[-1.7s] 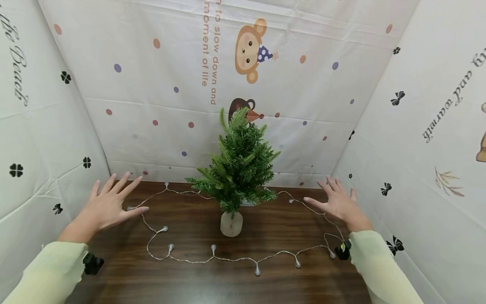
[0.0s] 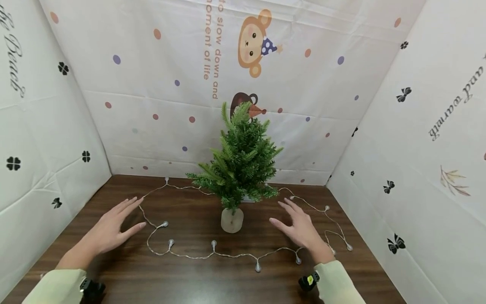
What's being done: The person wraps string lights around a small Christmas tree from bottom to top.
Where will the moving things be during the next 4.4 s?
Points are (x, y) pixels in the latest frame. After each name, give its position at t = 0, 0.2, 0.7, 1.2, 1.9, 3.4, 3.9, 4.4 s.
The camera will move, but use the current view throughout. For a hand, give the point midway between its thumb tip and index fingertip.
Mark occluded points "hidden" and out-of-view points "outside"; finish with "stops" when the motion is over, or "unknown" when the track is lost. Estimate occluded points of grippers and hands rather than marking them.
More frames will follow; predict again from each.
white string lights with globe bulbs: (257, 260) (257, 260) (257, 260) (257, 260) (257, 260) (261, 258) (261, 256) (211, 234)
left hand: (143, 213) (143, 216) (146, 216) (147, 218) (150, 221) (150, 223) (153, 215) (156, 211)
right hand: (278, 213) (267, 218) (236, 233) (208, 241) (181, 250) (177, 258) (187, 246) (215, 239)

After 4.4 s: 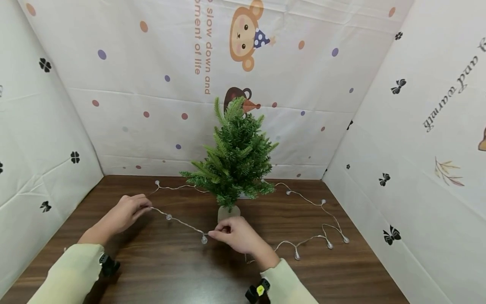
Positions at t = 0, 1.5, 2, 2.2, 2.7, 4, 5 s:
white string lights with globe bulbs: (204, 238) (270, 213) (284, 210) (284, 212) (286, 212) (253, 207) (294, 194)
left hand: (150, 212) (156, 189) (161, 174) (163, 171) (163, 167) (184, 159) (206, 187)
right hand: (212, 239) (291, 214) (305, 208) (304, 210) (308, 209) (358, 201) (394, 163)

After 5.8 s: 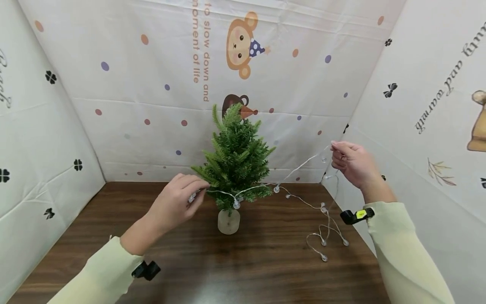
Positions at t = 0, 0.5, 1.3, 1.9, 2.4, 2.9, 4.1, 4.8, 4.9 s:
white string lights with globe bulbs: (276, 188) (287, 196) (287, 195) (287, 195) (287, 195) (287, 195) (277, 202) (238, 203) (237, 203)
left hand: (210, 190) (302, 160) (305, 153) (300, 148) (297, 147) (296, 146) (288, 145) (219, 96) (214, 94)
right hand: (336, 148) (319, 149) (312, 166) (307, 204) (316, 213) (328, 205) (304, 116) (275, 110) (271, 108)

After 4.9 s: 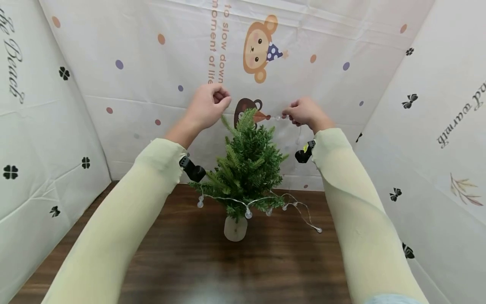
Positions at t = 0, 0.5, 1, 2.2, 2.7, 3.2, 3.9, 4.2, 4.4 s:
left hand: (231, 98) (229, 104) (246, 107) (235, 110) (225, 111) (213, 112) (213, 111) (218, 111) (219, 108)
right hand: (286, 114) (263, 106) (249, 103) (276, 113) (295, 120) (315, 115) (314, 91) (315, 88) (317, 82)

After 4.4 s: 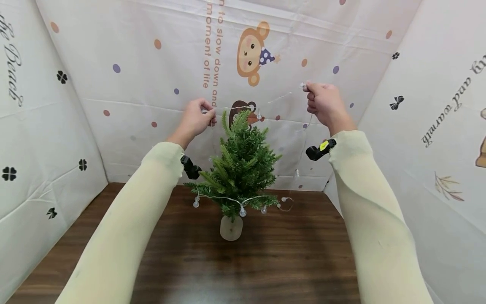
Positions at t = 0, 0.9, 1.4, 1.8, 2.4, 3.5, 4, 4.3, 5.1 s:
white string lights with globe bulbs: (242, 209) (243, 209) (243, 210) (244, 155) (253, 178) (277, 169) (298, 160) (321, 154) (316, 170)
left hand: (214, 110) (195, 118) (192, 136) (187, 154) (193, 184) (228, 180) (299, 154) (311, 165) (310, 156)
right hand: (307, 85) (327, 92) (330, 109) (325, 126) (334, 150) (347, 140) (349, 150) (346, 154) (342, 176)

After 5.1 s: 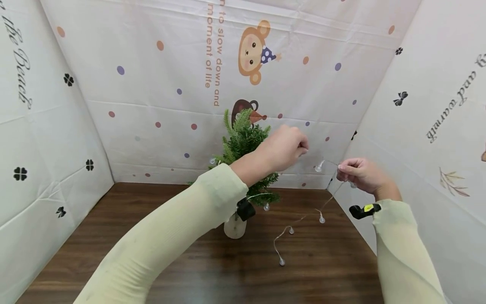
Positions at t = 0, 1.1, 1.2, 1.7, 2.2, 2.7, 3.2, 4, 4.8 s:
white string lights with globe bulbs: (318, 167) (312, 175) (312, 171) (304, 177) (262, 181) (244, 176) stops
left hand: (311, 153) (309, 155) (309, 156) (297, 163) (279, 122) (233, 98) (225, 104) (249, 103) (246, 108)
right hand: (345, 173) (350, 175) (353, 166) (350, 132) (327, 112) (299, 104) (275, 99) (256, 97) (261, 111)

